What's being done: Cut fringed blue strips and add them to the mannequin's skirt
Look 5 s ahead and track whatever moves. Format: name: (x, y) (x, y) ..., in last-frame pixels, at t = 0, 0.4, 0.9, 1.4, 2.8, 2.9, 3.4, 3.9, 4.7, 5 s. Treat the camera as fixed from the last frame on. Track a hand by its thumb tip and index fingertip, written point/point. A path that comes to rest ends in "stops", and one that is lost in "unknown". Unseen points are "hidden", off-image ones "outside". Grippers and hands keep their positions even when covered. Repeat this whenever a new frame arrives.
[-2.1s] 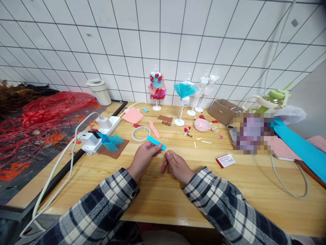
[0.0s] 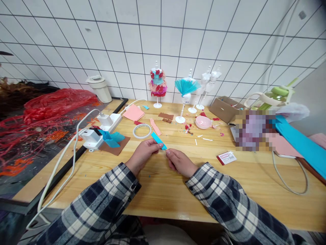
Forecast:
black thread snips: (168, 153) (168, 152) (167, 152) (168, 152) (264, 125) (268, 124) (172, 149) (170, 153) stops
right hand: (165, 150)/(168, 161) (166, 149)/(168, 160) (167, 149)/(166, 159) (168, 148)/(167, 158) (261, 129)/(260, 131) (264, 127)/(262, 129) (171, 146)/(171, 157) (169, 151)/(171, 160) stops

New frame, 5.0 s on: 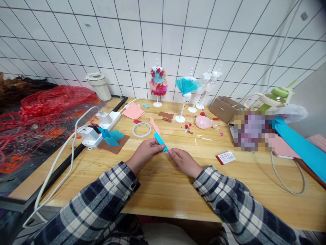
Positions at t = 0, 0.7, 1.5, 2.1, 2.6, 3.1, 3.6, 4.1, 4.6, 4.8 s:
black thread snips: (171, 153) (170, 151) (171, 152) (170, 153) (170, 153) (169, 154) (170, 152) (171, 152) (176, 147) (180, 148)
right hand: (168, 151)/(172, 161) (169, 150)/(171, 160) (169, 149)/(170, 159) (169, 150)/(172, 161) (169, 151)/(173, 162) (168, 152)/(173, 163) (170, 150)/(172, 160) (170, 150)/(171, 159) (175, 146)/(175, 153) (170, 151)/(172, 149)

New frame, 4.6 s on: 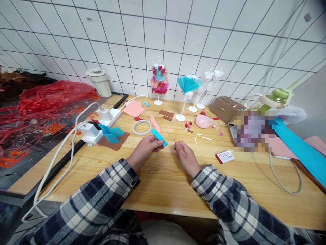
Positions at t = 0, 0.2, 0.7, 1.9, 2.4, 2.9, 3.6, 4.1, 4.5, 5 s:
blue crepe paper strip: (159, 137) (161, 139) (164, 142) (169, 145) (172, 144) (171, 143) (172, 145) (171, 144) (157, 138) (159, 140)
black thread snips: (176, 145) (180, 146) (179, 150) (179, 149) (183, 144) (187, 142) (190, 143) (188, 141) (175, 153) (173, 155)
left hand: (166, 141)/(164, 142) (167, 144)/(165, 144) (172, 149)/(170, 147) (173, 148)/(171, 145) (168, 143)/(170, 142) (167, 142)/(168, 139) (168, 146)/(169, 143) unknown
right hand: (175, 144)/(175, 151) (170, 149)/(172, 147) (167, 154)/(170, 149) (172, 150)/(172, 152) (178, 145)/(179, 147) (182, 142)/(183, 144) (186, 141)/(186, 143) (183, 141)/(183, 141) (174, 147)/(170, 154) (171, 149)/(168, 157)

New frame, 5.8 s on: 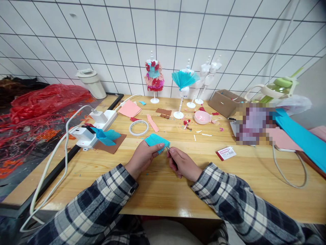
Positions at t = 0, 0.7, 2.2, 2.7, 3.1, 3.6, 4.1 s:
blue crepe paper strip: (157, 142) (158, 142) (159, 142) (153, 139) (156, 145) (164, 152) (158, 144)
black thread snips: (171, 155) (171, 155) (170, 158) (170, 157) (182, 154) (185, 150) (186, 149)
left hand: (166, 145)/(163, 144) (167, 146)/(164, 144) (165, 145)/(163, 143) (159, 141)/(158, 139) (165, 151)/(166, 147) (170, 163)/(174, 156) (163, 144)/(162, 144)
right hand: (169, 148)/(168, 157) (170, 148)/(169, 157) (167, 150)/(168, 160) (168, 150)/(169, 160) (174, 145)/(174, 151) (173, 151)/(183, 148) (173, 146)/(182, 148)

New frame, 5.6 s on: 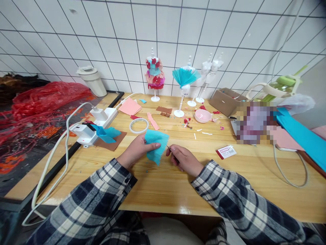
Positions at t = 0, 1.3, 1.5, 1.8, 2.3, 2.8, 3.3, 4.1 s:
blue crepe paper strip: (157, 145) (157, 147) (157, 147) (158, 147) (157, 147) (134, 128) (142, 131) (156, 143)
black thread snips: (172, 153) (171, 157) (170, 157) (170, 157) (170, 154) (160, 144) (184, 132) (184, 140)
left hand: (162, 146)/(162, 142) (164, 146)/(161, 142) (164, 146)/(162, 142) (164, 146)/(162, 142) (164, 147)/(162, 143) (139, 123)/(138, 121) (146, 128)/(144, 127) (148, 134)/(147, 124)
right hand: (171, 146)/(167, 156) (167, 149)/(169, 161) (167, 150)/(170, 162) (166, 150)/(170, 162) (166, 150)/(171, 162) (160, 145)/(158, 158) (177, 132)/(172, 137) (161, 160)/(160, 157)

